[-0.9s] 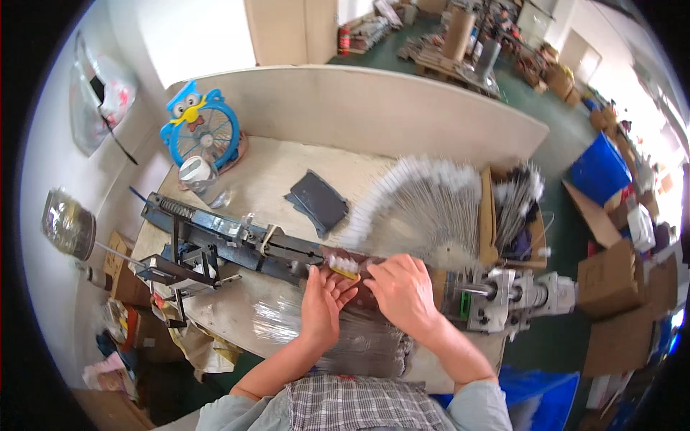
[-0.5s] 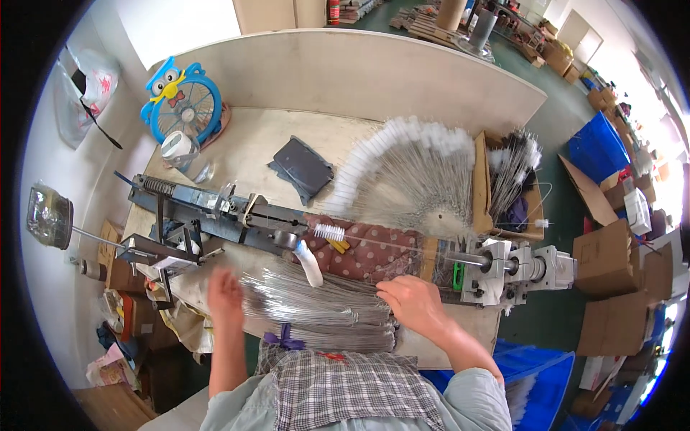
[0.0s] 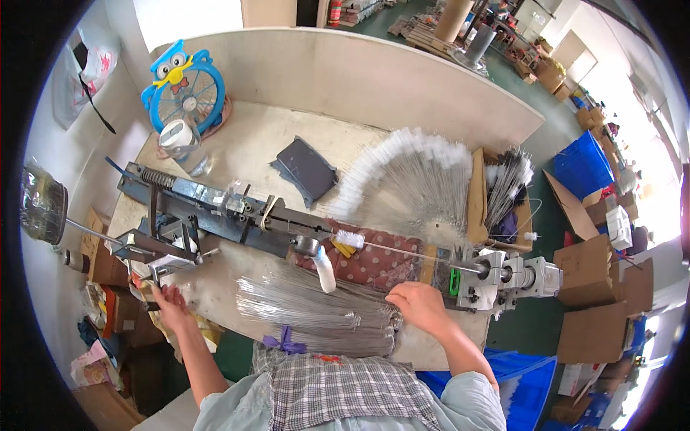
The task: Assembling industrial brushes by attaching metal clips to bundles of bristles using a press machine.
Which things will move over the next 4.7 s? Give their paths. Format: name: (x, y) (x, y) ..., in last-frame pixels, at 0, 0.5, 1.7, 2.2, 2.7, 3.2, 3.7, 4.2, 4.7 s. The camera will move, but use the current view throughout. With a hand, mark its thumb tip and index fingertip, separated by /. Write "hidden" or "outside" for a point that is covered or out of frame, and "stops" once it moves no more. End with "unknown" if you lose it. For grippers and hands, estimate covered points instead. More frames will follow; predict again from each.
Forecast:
white-wrapped clamp lever: (325, 269) (325, 269) (293, 262) (293, 262) (293, 262) (249, 246) (322, 268) (311, 258) (309, 262)
thin metal wire stem: hidden hidden hidden (374, 263) (396, 231) (313, 231) (323, 234) (357, 234) (357, 234)
left hand: (152, 287)/(163, 285) (321, 266)/(321, 261) (403, 242)/(403, 239) (338, 286)/(346, 280) (335, 297)/(341, 290) (254, 245)/(274, 255) (330, 260)/(309, 272) (329, 268)/(322, 265) (201, 261)/(215, 266)
right hand: (390, 298)/(393, 297) (401, 298)/(399, 293) (422, 305)/(422, 301) (478, 275)/(476, 263) (443, 260)/(443, 255) (324, 233)/(326, 229) (328, 234)/(332, 232) (348, 271)/(344, 258) (348, 254)/(351, 237)

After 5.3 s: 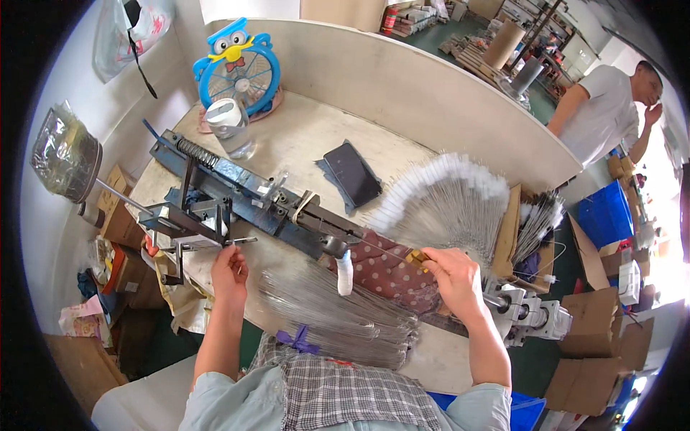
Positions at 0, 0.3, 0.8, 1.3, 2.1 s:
yellow comb tool: (417, 259) (423, 264) (407, 258) (385, 255) hidden
small tuft of white bristles: hidden (384, 264) (374, 245) (376, 246) (370, 243)
left hand: (229, 245)/(232, 250) (381, 273)/(385, 277) (375, 255)/(379, 257) (371, 252)/(380, 262) (364, 250)/(371, 248)
right hand: (427, 266)/(427, 250) (433, 270)/(432, 260) (422, 265)/(424, 256) (392, 248)/(391, 246) (384, 261)/(382, 245)

